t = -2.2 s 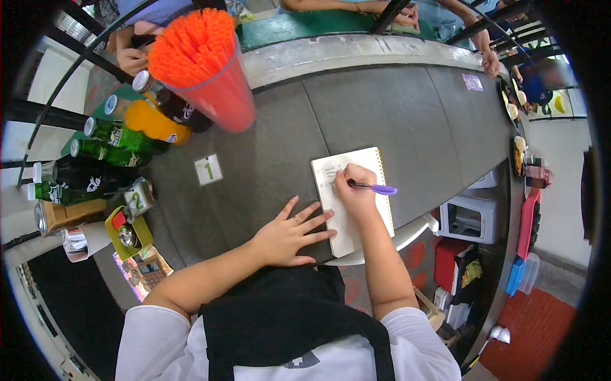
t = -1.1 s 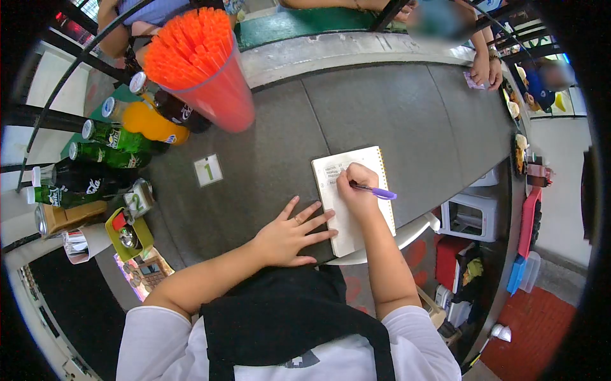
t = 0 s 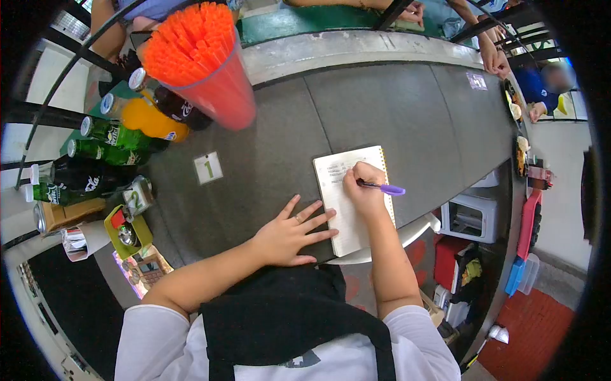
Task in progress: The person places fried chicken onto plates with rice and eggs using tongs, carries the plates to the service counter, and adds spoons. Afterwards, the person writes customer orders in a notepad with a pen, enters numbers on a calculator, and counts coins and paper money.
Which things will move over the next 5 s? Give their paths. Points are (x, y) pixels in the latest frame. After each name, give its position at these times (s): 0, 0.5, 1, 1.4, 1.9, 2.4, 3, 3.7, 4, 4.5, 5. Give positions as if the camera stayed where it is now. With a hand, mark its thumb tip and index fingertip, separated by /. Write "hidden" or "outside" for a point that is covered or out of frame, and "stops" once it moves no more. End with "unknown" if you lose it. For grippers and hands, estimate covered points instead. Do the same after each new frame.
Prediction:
purple pen: (381, 187) (399, 179) (389, 184) (388, 182) (390, 178) (400, 205) (415, 201) stops
right hand: (347, 172)/(359, 181) (360, 167)/(370, 178) (355, 167)/(365, 180) (355, 167)/(367, 179) (360, 163)/(370, 174) (379, 175)/(375, 181) (410, 173)/(403, 185) (406, 175)/(402, 187) stops

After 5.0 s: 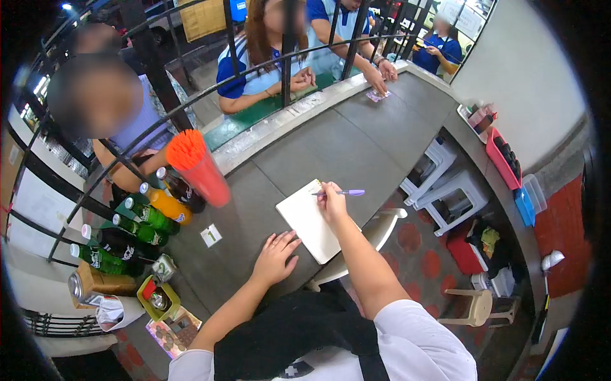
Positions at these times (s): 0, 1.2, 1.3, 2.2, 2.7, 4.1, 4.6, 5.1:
purple pen: (341, 192) (315, 206) (313, 203) (312, 203) (313, 201) (315, 201) (316, 197) (321, 196)
right hand: (324, 182)/(326, 191) (294, 201)/(301, 207) (290, 205)/(301, 212) (291, 208)/(301, 212) (292, 208)/(302, 211) (295, 206)/(304, 210) (297, 204)/(306, 207) (301, 201)/(311, 205)

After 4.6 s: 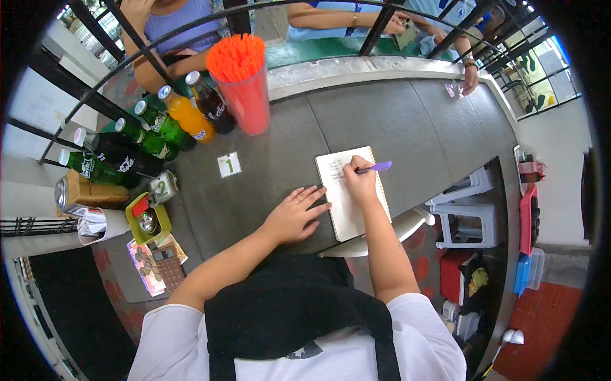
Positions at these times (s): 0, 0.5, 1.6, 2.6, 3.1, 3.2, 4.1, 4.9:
purple pen: (370, 169) (377, 169) (377, 172) (378, 177) (396, 180) (386, 187) (172, 227) (163, 195)
number 2 card: (162, 187) (162, 187) (162, 187) (162, 187) (162, 187) (162, 187) (159, 197) (156, 200)
right hand: (347, 166)/(355, 174) (353, 165)/(361, 174) (356, 166)/(364, 175) (354, 169)/(362, 179) (373, 163)/(375, 174) (371, 165)/(369, 175) (155, 220)/(150, 219) (148, 204)/(147, 195)

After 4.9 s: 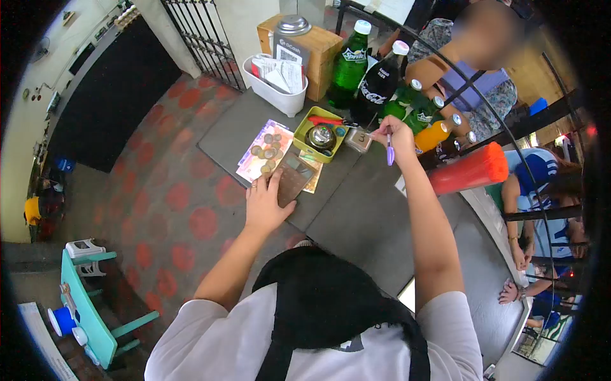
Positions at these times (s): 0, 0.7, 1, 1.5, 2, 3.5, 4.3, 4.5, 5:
purple pen: (390, 147) (374, 155) (369, 146) (417, 167) (417, 278) (376, 274) (384, 296) (381, 290) (376, 273)
brown calculator: (291, 179) (348, 211) (365, 227) stops
number 2 card: (359, 137) (361, 137) (364, 133) (400, 145) (412, 234) stops
left hand: (292, 204)/(279, 170) (352, 206)/(348, 174) (351, 143)/(358, 121) (357, 178)/(364, 163) (348, 223)/(358, 210) (347, 245)/(363, 240) (339, 247)/(353, 241) (339, 247)/(356, 241) (346, 255)/(364, 249)
right hand: (372, 135)/(381, 132) (367, 147)/(379, 132) (375, 136)/(383, 128) (421, 154)/(431, 155) (422, 252)/(423, 253) (375, 247)/(382, 248) (378, 265)/(381, 261) (376, 262)/(382, 262) (376, 244)/(379, 240)

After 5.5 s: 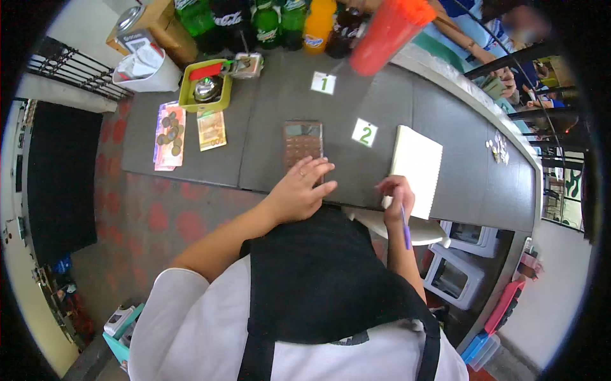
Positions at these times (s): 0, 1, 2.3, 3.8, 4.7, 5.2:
purple pen: (405, 227) (436, 171) (449, 170) (463, 194) stops
number 2 card: (364, 132) (364, 132) (373, 127) (499, 111) hidden hidden
handful of coins: (493, 150) (493, 150) (493, 150) (493, 150) (491, 148) (501, 173)
left hand: (318, 197)/(335, 185) (398, 206)/(408, 193) (384, 141)/(389, 119) (507, 135)/(510, 130) (507, 148)/(503, 147) (501, 152)/(500, 144)
right hand: (394, 184)/(388, 181) (431, 154)/(435, 165) (442, 152)/(445, 162) (505, 184)/(507, 180) (507, 162)/(507, 161) (516, 176)/(516, 172)

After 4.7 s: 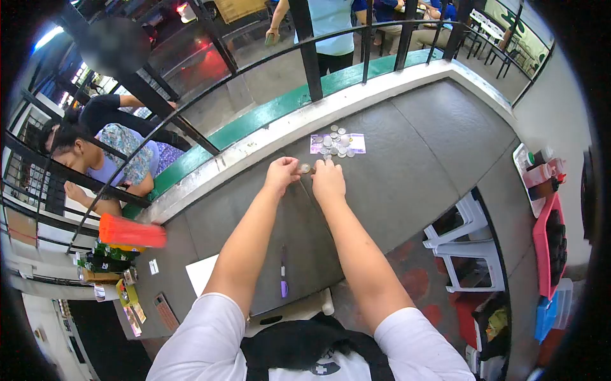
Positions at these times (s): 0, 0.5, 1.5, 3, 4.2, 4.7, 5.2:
handful of coins: (310, 170) (354, 175) (386, 193) (267, 336) (341, 243) stops
left hand: (300, 162)/(298, 164) (306, 171)/(296, 164) (295, 136)/(295, 140) (236, 360)/(236, 342) (328, 256)/(331, 230) stops
right hand: (318, 174)/(320, 170) (351, 170)/(351, 162) (391, 177)/(387, 184) (249, 354)/(248, 351) (345, 232)/(340, 228) (361, 258)/(348, 253) (361, 207)/(355, 211)

